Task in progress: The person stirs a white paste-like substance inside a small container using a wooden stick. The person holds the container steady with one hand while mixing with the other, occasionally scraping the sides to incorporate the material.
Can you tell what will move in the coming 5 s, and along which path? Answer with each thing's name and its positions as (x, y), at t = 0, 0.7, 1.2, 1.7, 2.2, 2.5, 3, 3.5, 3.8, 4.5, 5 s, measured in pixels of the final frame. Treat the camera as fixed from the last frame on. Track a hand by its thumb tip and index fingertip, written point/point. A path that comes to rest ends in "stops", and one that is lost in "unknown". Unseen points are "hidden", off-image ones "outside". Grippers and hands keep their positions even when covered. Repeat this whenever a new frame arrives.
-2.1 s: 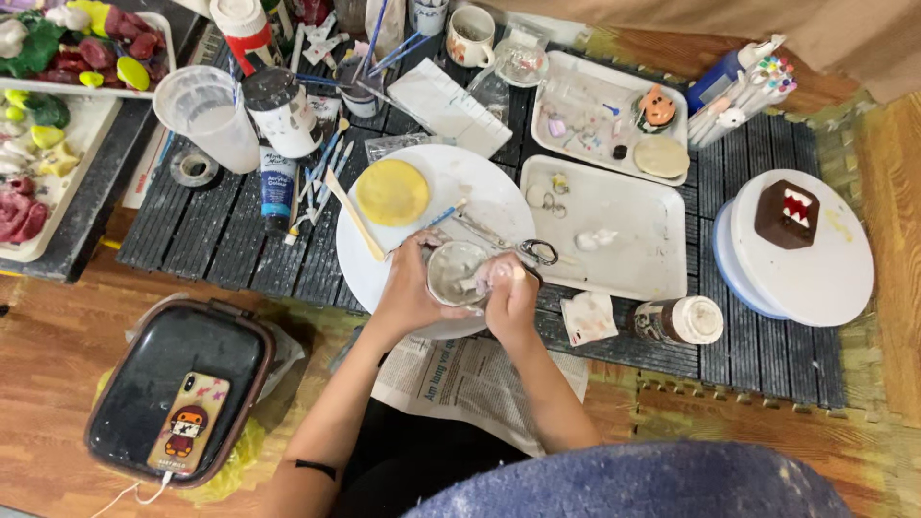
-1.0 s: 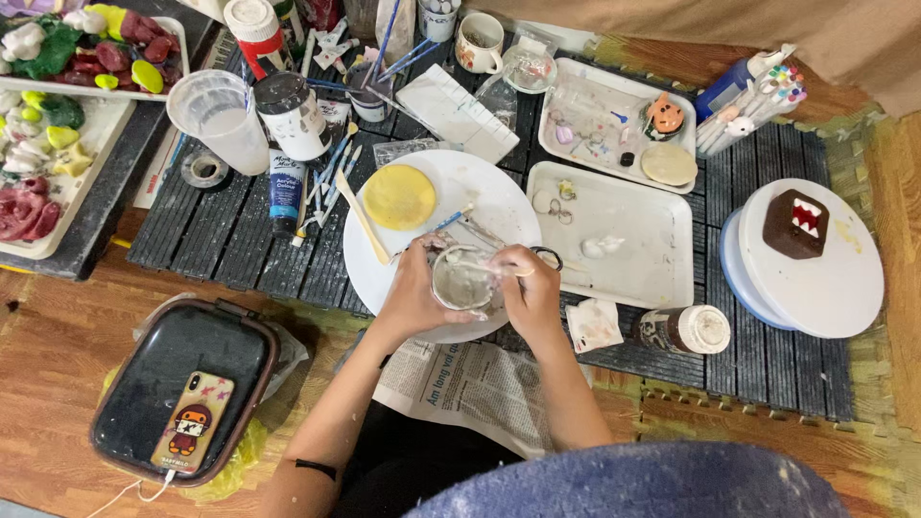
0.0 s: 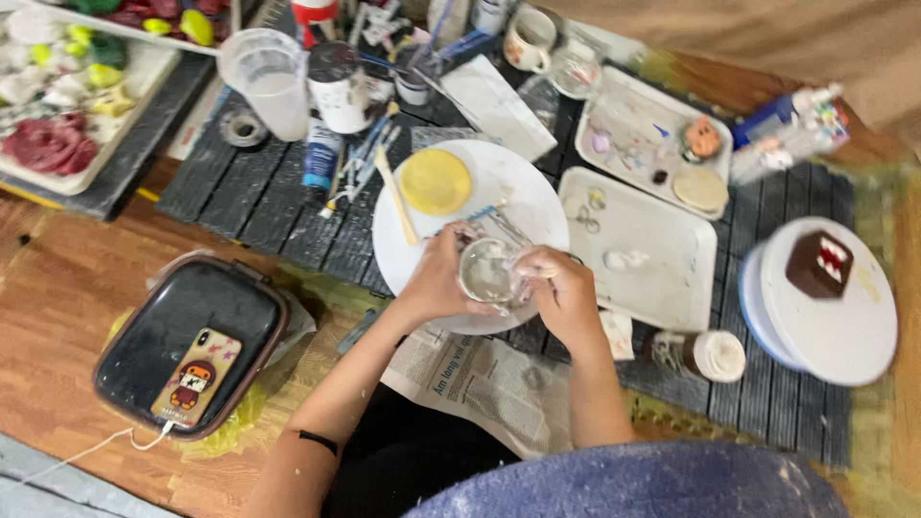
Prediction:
paste-coated wooden stick: (520, 269) (530, 260) (530, 251) (538, 272) (541, 270) (535, 275) (528, 268) (506, 281) (533, 284) (528, 269) (538, 275)
right hand: (530, 268)/(522, 267) (543, 233)/(527, 256) (542, 227)/(525, 246) (547, 247)/(529, 280) (551, 248)/(538, 277) (539, 252)/(529, 274) (560, 255)/(555, 238) (526, 299)/(517, 287) (549, 279)/(550, 271) (552, 269)/(540, 259) (570, 267)/(563, 261)

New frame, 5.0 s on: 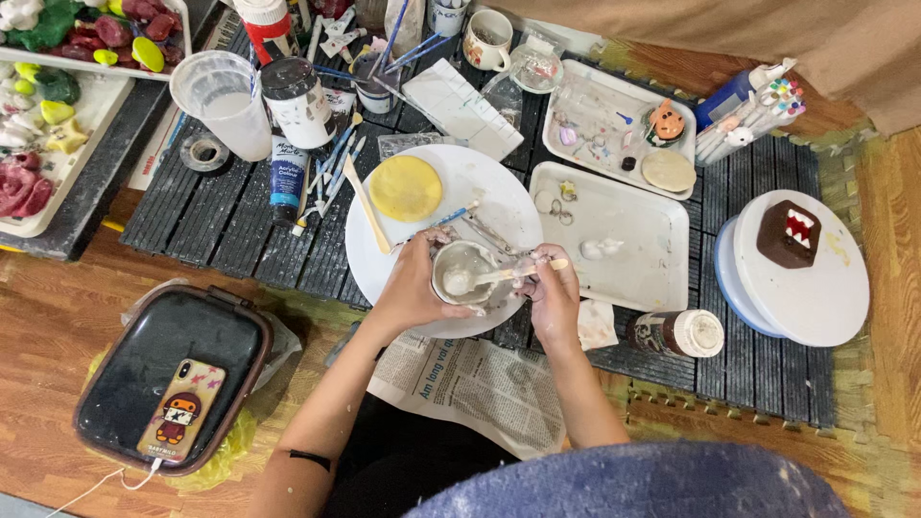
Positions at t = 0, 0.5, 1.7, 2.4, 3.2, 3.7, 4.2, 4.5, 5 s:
paste-coated wooden stick: (514, 272) (499, 274) (494, 288) (507, 289) (513, 306) (518, 302) (514, 305) (540, 307) (554, 310)
right hand: (544, 261)/(536, 255) (531, 278)/(511, 284) (542, 265)/(532, 289) (558, 297)/(543, 307) (525, 320)/(531, 315) (526, 316)/(527, 307) (532, 320)/(531, 307) (546, 326)/(547, 311) (548, 324)/(545, 306)

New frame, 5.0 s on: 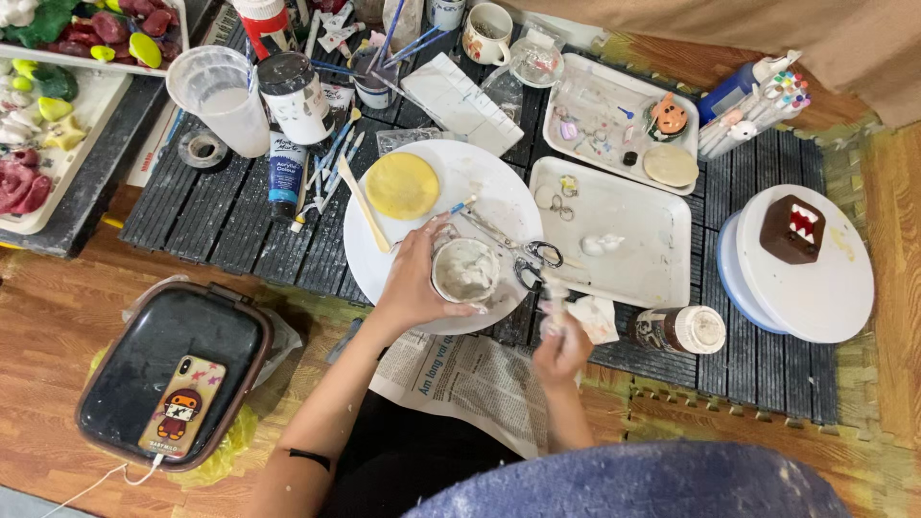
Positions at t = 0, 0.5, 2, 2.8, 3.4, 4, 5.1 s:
paste-coated wooden stick: (555, 305) (526, 298) (536, 252) (562, 313) (540, 301) (526, 311) (523, 256)
right hand: (549, 319)/(546, 302) (531, 317)/(528, 306) (565, 254)/(555, 251) (588, 320)/(579, 314) (567, 323)/(543, 308) (540, 341)/(529, 321) (543, 252)/(529, 256)

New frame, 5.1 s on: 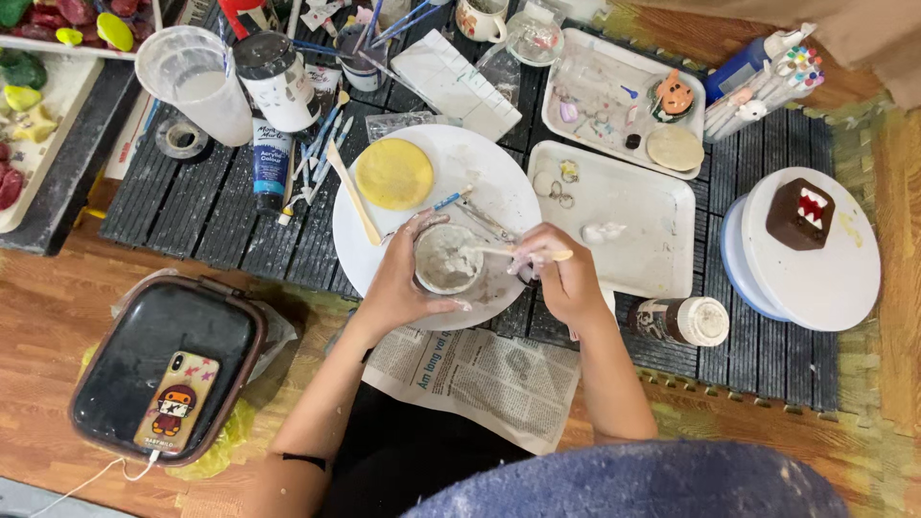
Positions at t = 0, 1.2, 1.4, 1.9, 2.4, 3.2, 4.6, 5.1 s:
paste-coated wooden stick: (515, 253) (503, 304) (506, 296) (495, 257) (501, 266) (493, 263) (482, 248) (494, 243)
right hand: (536, 249)/(521, 253) (532, 299)/(514, 307) (537, 290)/(525, 293) (504, 251)/(505, 251) (512, 269)/(515, 260) (519, 243)/(509, 250) (512, 234)/(507, 239) (513, 233)/(515, 237)

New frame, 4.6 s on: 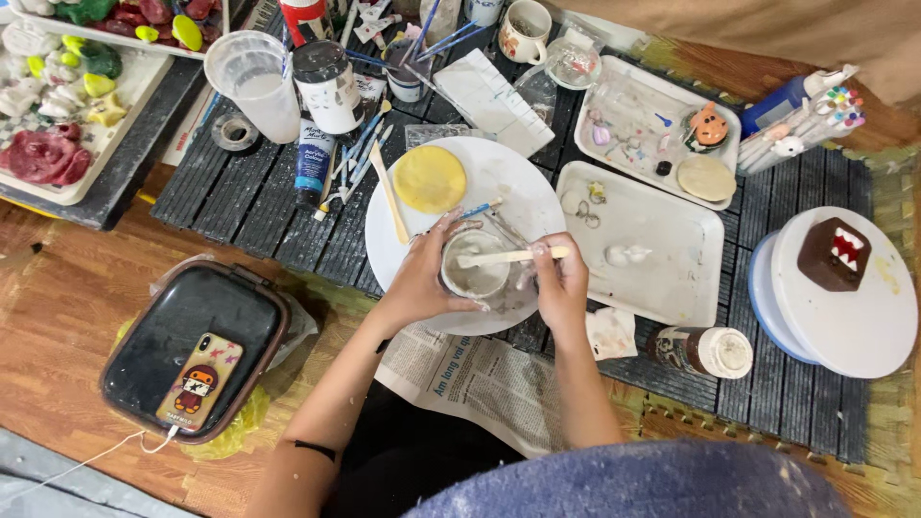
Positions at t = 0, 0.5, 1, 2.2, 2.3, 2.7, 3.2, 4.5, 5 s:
paste-coated wooden stick: (511, 256) (524, 253) (478, 287) (536, 297) (540, 301) (589, 289) (521, 296) (575, 318) (651, 375)
left hand: (483, 313)/(456, 208) (482, 314)/(455, 210) (478, 309)/(453, 214) (483, 304)/(447, 206) (481, 306)/(448, 207) (485, 308)/(444, 206) (485, 308)/(442, 206) stops
right hand: (541, 244)/(536, 249) (543, 242)/(545, 247) (479, 309)/(483, 308) (558, 324)/(560, 318) (562, 325)/(562, 321) (609, 324)/(614, 318) (535, 324)/(545, 320) (570, 338)/(563, 326) (601, 369)/(591, 353)

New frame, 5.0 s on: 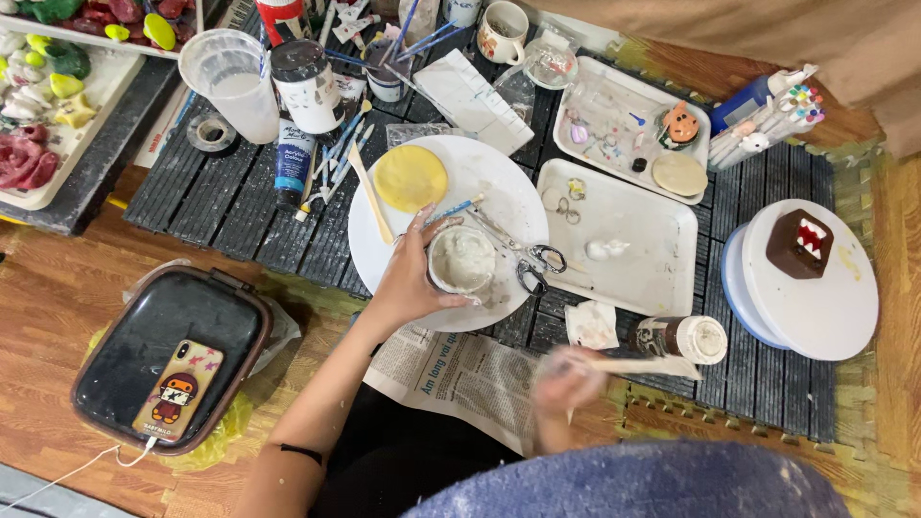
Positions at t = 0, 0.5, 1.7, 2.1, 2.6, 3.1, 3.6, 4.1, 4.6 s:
paste-coated wooden stick: (636, 367) (599, 336) (508, 198) stops
left hand: (471, 307)/(426, 205) (471, 307)/(423, 205) (435, 264)/(424, 209) (423, 245)/(424, 207) (441, 266)/(416, 209) (467, 307)/(419, 205) stops
right hand: (586, 365)/(577, 349) (581, 347)/(567, 342) (478, 288)/(507, 237) (453, 288)/(500, 229) (520, 254)/(518, 205) (516, 254)/(515, 204) (542, 256)/(541, 214) (535, 267)/(540, 226) (541, 303)/(548, 265)

